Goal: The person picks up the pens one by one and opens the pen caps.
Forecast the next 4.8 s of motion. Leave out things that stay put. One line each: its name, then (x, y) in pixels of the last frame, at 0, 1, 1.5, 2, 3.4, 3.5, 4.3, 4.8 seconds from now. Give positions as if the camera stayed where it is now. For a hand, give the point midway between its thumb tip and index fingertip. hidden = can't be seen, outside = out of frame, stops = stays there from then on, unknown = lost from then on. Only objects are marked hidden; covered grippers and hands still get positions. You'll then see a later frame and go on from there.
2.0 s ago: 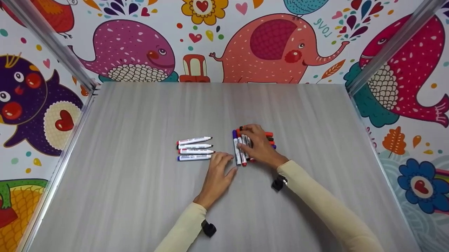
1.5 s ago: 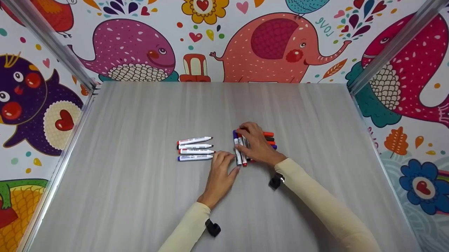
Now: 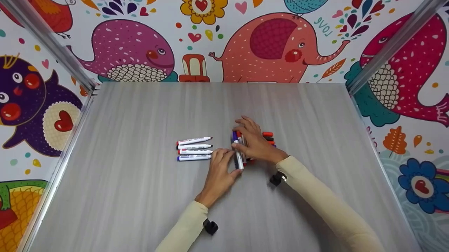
white marker with blue tip: (239, 155) (241, 168) (241, 173) (234, 175) (236, 169) stops
blue marker cap: (235, 136) (240, 147) (241, 152) (246, 154) (251, 168) stops
left hand: (239, 164) (243, 176) (243, 178) (242, 174) stops
right hand: (232, 141) (236, 153) (239, 157) (241, 160) (242, 174) stops

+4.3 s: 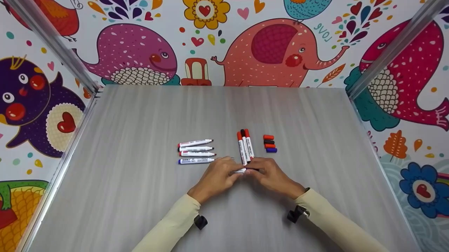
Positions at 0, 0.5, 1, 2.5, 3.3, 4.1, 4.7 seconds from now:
white marker with blue tip: (238, 171) (237, 171) (223, 170) (207, 173) (205, 172) (206, 171) (206, 168)
blue marker cap: (250, 169) (249, 170) (262, 162) (268, 162) (269, 160) stops
left hand: (245, 174) (244, 174) (231, 174) (210, 177) (207, 176) (206, 174) (207, 171)
right hand: (242, 174) (244, 174) (256, 169) (265, 167) (267, 165) (266, 163) (267, 161)

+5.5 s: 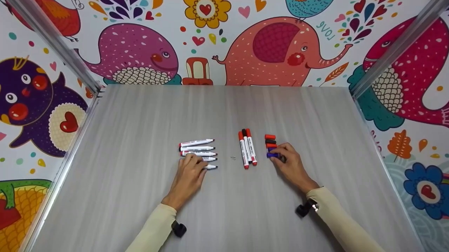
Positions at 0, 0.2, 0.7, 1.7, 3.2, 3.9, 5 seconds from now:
white marker with blue tip: (206, 167) (206, 167) (206, 166) (206, 165) (197, 164) stops
left hand: (207, 170) (207, 169) (206, 169) (211, 170) (232, 172) (242, 172) (246, 167)
right hand: (271, 160) (271, 159) (271, 158) (271, 157) (258, 152) (250, 146) (241, 141)

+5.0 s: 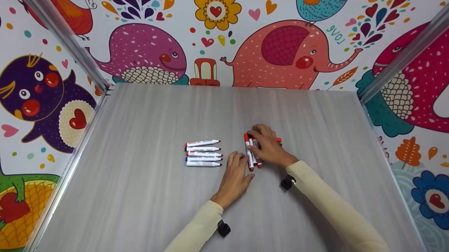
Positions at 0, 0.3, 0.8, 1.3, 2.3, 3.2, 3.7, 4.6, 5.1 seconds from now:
white marker with red tip: (249, 154) (249, 155) (249, 155) (249, 157) (253, 162) (249, 168) (245, 174) (239, 171) (239, 170)
red marker cap: (246, 138) (245, 138) (243, 139) (244, 139) (248, 142) (248, 147) (248, 151) (256, 163) (257, 168)
left hand: (251, 169) (251, 168) (251, 167) (250, 167) (253, 171) (252, 172) (248, 174) (245, 175) (243, 175)
right hand: (246, 143) (245, 143) (244, 143) (242, 144) (245, 146) (245, 152) (244, 157) (249, 171) (249, 175)

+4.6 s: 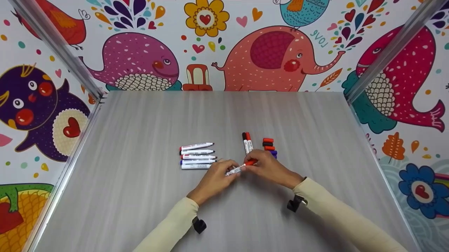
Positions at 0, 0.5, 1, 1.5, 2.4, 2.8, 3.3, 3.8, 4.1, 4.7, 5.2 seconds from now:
white marker with red tip: (234, 172) (233, 170) (235, 171) (236, 172) (240, 172) (240, 173) (230, 167) (222, 169) (218, 170) (209, 173) (208, 176)
red marker cap: (250, 163) (250, 168) (250, 169) (249, 170) (249, 171) (249, 172) (258, 163) (265, 162) (266, 163) (269, 165) (271, 165)
left hand: (239, 175) (238, 175) (240, 175) (242, 176) (244, 178) (245, 178) (237, 172) (228, 173) (223, 174) (213, 177) (211, 179)
right hand: (243, 171) (244, 175) (243, 175) (242, 177) (244, 177) (244, 178) (255, 170) (261, 168) (261, 169) (264, 171) (266, 170)

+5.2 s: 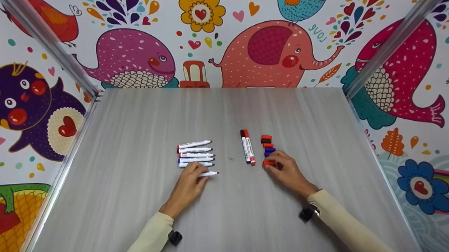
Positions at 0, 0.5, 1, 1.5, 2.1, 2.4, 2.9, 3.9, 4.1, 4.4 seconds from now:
right hand: (264, 168) (267, 167) (269, 166) (269, 164) (269, 164) (268, 163) stops

